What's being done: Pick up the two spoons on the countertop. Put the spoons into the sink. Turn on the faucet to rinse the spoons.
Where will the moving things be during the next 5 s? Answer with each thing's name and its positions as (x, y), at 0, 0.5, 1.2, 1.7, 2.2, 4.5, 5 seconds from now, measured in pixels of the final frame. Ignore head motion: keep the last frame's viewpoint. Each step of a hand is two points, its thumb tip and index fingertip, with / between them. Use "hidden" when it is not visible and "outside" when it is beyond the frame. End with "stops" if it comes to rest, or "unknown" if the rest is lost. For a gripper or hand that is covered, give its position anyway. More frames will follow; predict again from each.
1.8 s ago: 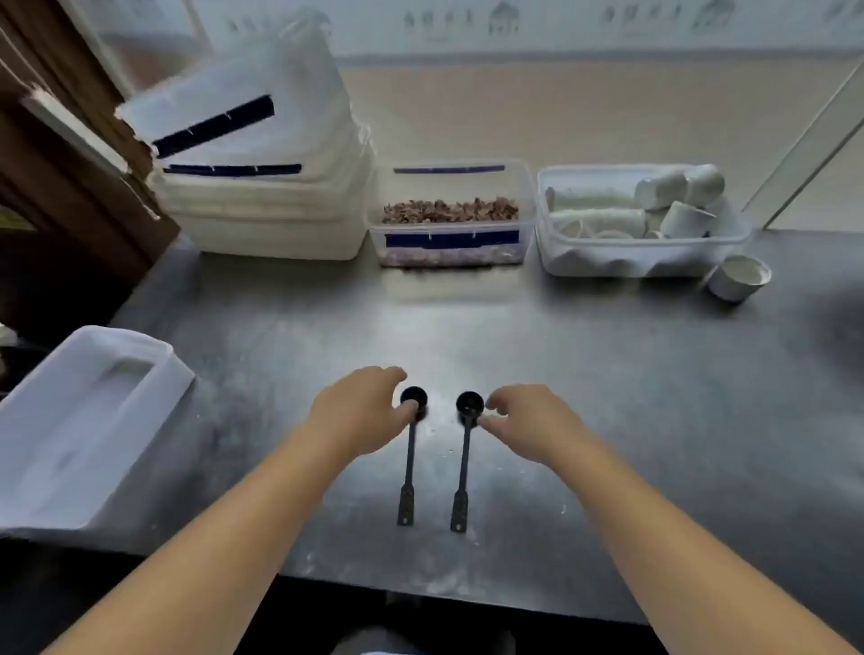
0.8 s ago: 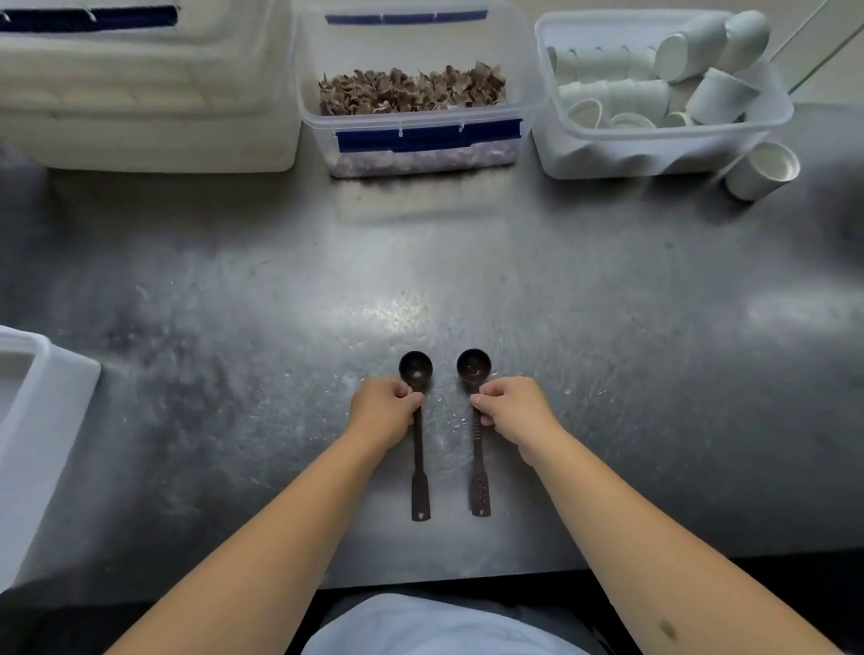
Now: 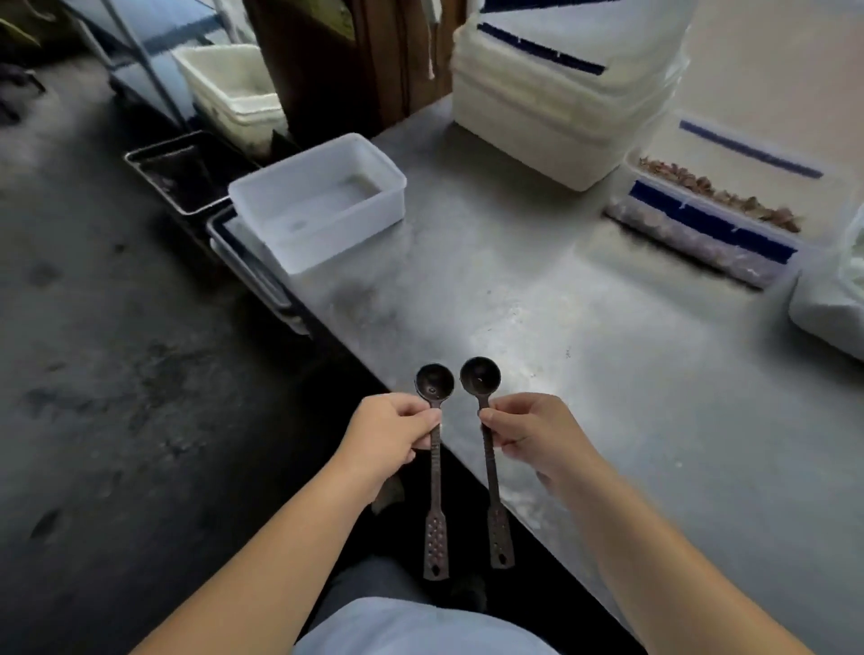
dark long-handled measuring spoon: (436, 470) (93, 619) outside outside outside outside outside
dark long-handled measuring spoon: (490, 462) (140, 566) outside outside outside outside outside
left hand: (436, 414)/(439, 427) (63, 557)/(65, 564) outside outside unknown
right hand: (480, 418)/(481, 430) (117, 521)/(111, 536) outside outside unknown

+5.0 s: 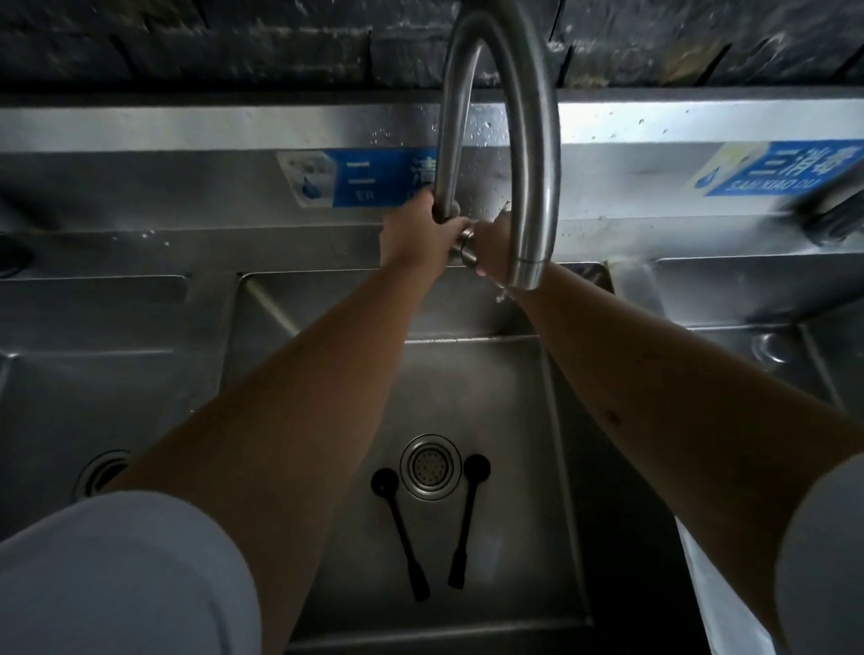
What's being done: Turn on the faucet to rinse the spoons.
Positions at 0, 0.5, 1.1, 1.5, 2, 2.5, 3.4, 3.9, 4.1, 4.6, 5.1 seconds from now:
dark long-handled measuring spoon: (467, 520) (467, 520) (467, 520) (471, 540) (509, 584) (513, 583) (482, 425) (535, 612) (527, 599) (524, 558) (499, 362)
left hand: (460, 220)/(449, 215) (458, 218)/(446, 207) (474, 493)/(473, 501) (467, 503)/(468, 514) (486, 496)/(496, 492) (490, 493)/(508, 506) (456, 362)/(480, 360) (506, 532)/(527, 532) (507, 527)/(515, 529) (496, 496)/(518, 489) (473, 307)/(489, 296)

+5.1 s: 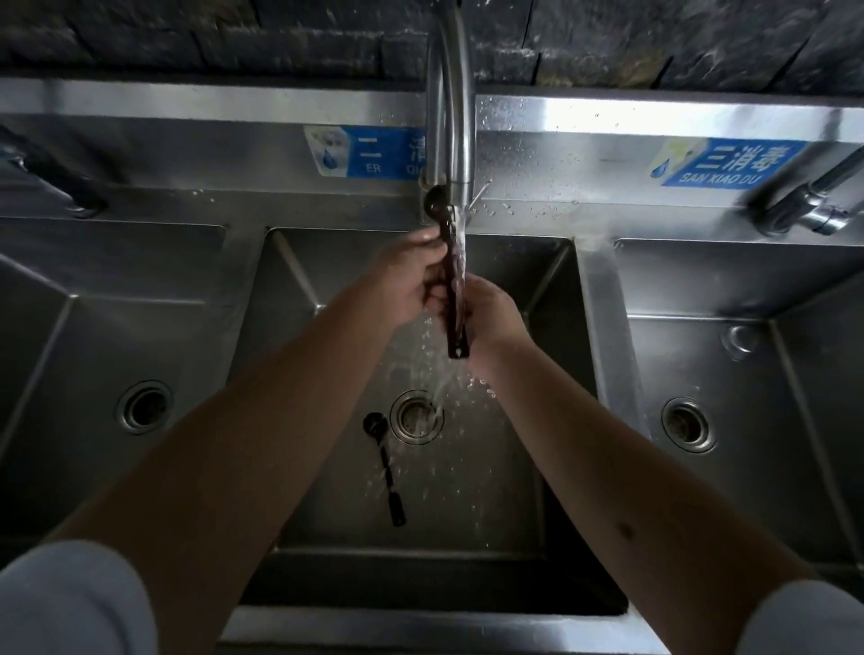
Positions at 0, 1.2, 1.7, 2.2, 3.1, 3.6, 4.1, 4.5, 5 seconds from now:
dark long-handled measuring spoon: (386, 467) (386, 467) (386, 467) (386, 467) (386, 467) (386, 467) (386, 467) (387, 472) (457, 501)
dark long-handled measuring spoon: (451, 274) (461, 520) (654, 497) (708, 478) (689, 496) (681, 481) stops
left hand: (445, 250)/(458, 242) (468, 490)/(473, 480) (663, 470)/(661, 459) (707, 471)/(720, 469) (700, 471)/(680, 459) (579, 403)/(585, 389) (377, 465)/(374, 466) (387, 455)/(384, 456) (455, 469)/(461, 471)
right hand: (447, 281)/(431, 279) (457, 527)/(451, 521) (657, 496)/(650, 505) (710, 477)/(716, 481) (700, 479)/(698, 489) (587, 399)/(573, 384) (394, 470)/(394, 471) (385, 469)/(382, 474) (455, 484)/(447, 487)

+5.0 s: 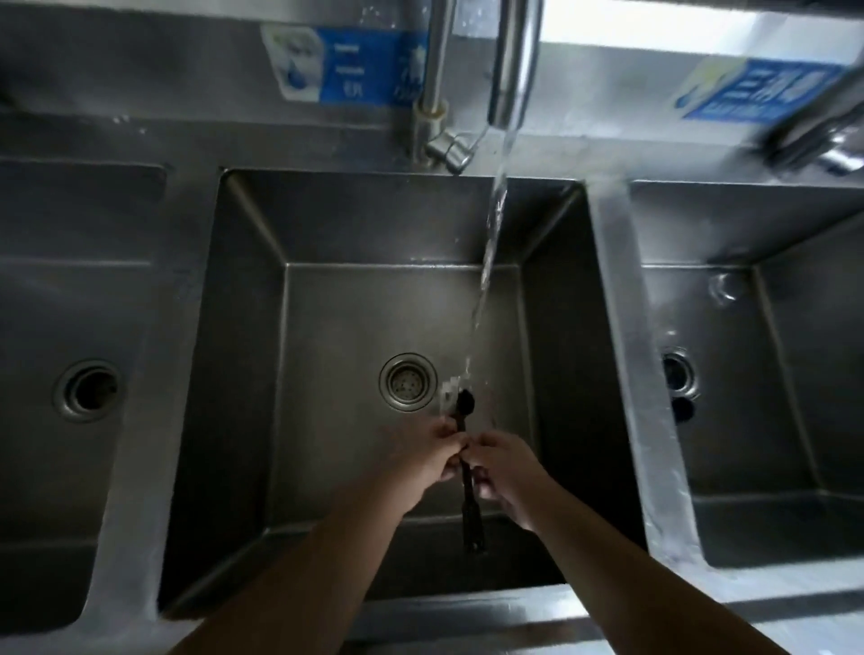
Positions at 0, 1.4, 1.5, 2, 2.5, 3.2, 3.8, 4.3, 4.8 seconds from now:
dark long-handled measuring spoon: (467, 473) (466, 413) (467, 397) (470, 281) (472, 339) (484, 461) (469, 405) (471, 278) (461, 310)
left hand: (463, 440)/(472, 444) (464, 362)/(485, 369) (466, 357)/(485, 362) (483, 239)/(494, 242) (474, 298)/(492, 300) (481, 421)/(490, 433) (467, 360)/(479, 350) (466, 253)/(485, 249) (460, 282)/(476, 281)
right hand: (465, 457)/(456, 459) (464, 398)/(453, 388) (464, 384)/(455, 366) (471, 275)/(465, 269) (472, 328)/(466, 323) (467, 457)/(463, 464) (467, 406)/(451, 400) (462, 277)/(447, 279) (458, 305)/(439, 305)

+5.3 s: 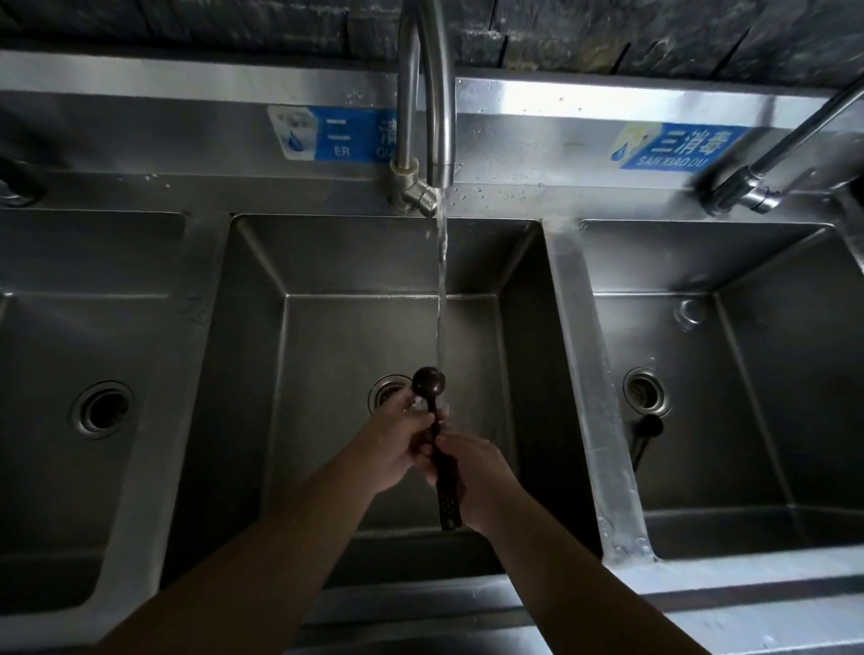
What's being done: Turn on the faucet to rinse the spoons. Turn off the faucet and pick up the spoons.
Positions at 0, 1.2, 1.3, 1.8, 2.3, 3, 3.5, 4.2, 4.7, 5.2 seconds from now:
dark long-handled measuring spoon: (439, 448) (548, 461) (578, 455) (684, 435) (613, 445) (626, 442) (621, 437) stops
left hand: (435, 418)/(441, 396) (549, 432)/(559, 428) (581, 431)/(589, 426) (696, 421)/(690, 411) (628, 433)/(618, 424) (638, 419)/(620, 410) (614, 364)/(612, 349) (409, 311)/(407, 280) (417, 212)/(414, 160) (402, 223)/(417, 155)
right hand: (434, 443)/(420, 442) (545, 462)/(542, 443) (578, 464)/(572, 445) (696, 430)/(690, 430) (627, 441)/(620, 448) (646, 440)/(639, 448) (599, 383)/(597, 351) (407, 316)/(416, 285) (415, 220)/(430, 204) (408, 223)/(429, 166)

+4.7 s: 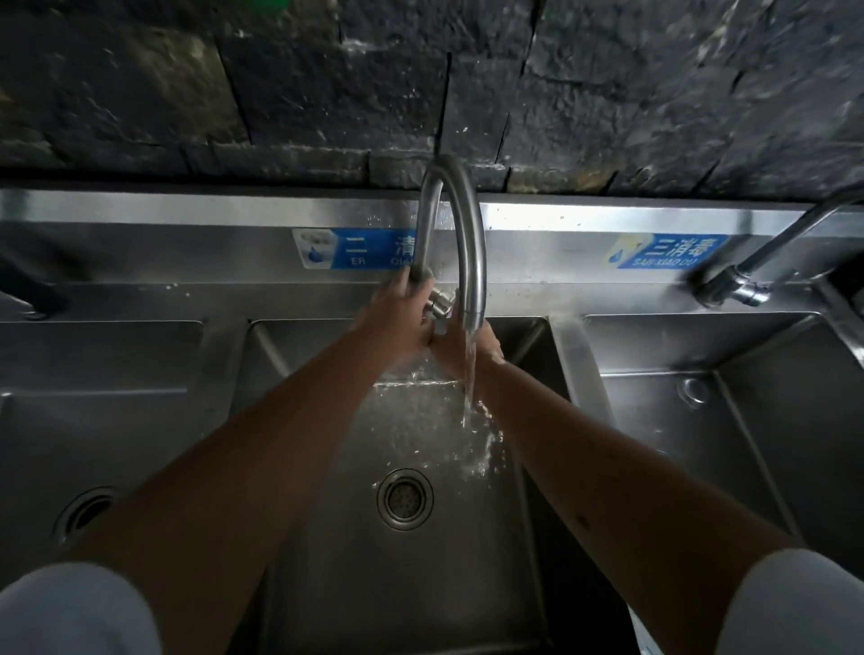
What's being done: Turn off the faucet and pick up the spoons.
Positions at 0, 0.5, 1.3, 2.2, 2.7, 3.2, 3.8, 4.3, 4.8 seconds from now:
dark long-handled measuring spoon: (645, 533) (645, 533) (645, 533) (645, 533) (645, 533) (645, 533) (645, 533) (639, 538) (711, 521)
dark long-handled measuring spoon: (668, 552) (668, 552) (668, 552) (668, 552) (668, 552) (668, 552) (668, 552) (657, 557) (741, 541)
left hand: (434, 322)/(430, 274) (418, 330)/(432, 268) (406, 340)/(430, 265) (466, 566)/(449, 484) (559, 602)/(552, 521) (763, 564)/(747, 509) (675, 542)/(657, 528) (644, 525)/(637, 524) (713, 498)/(714, 500)
right hand: (431, 329)/(444, 311) (422, 327)/(441, 273) (456, 343)/(434, 272) (469, 576)/(491, 477) (579, 607)/(590, 517) (756, 565)/(746, 522) (691, 556)/(685, 555) (661, 542)/(657, 544) (737, 519)/(734, 526)

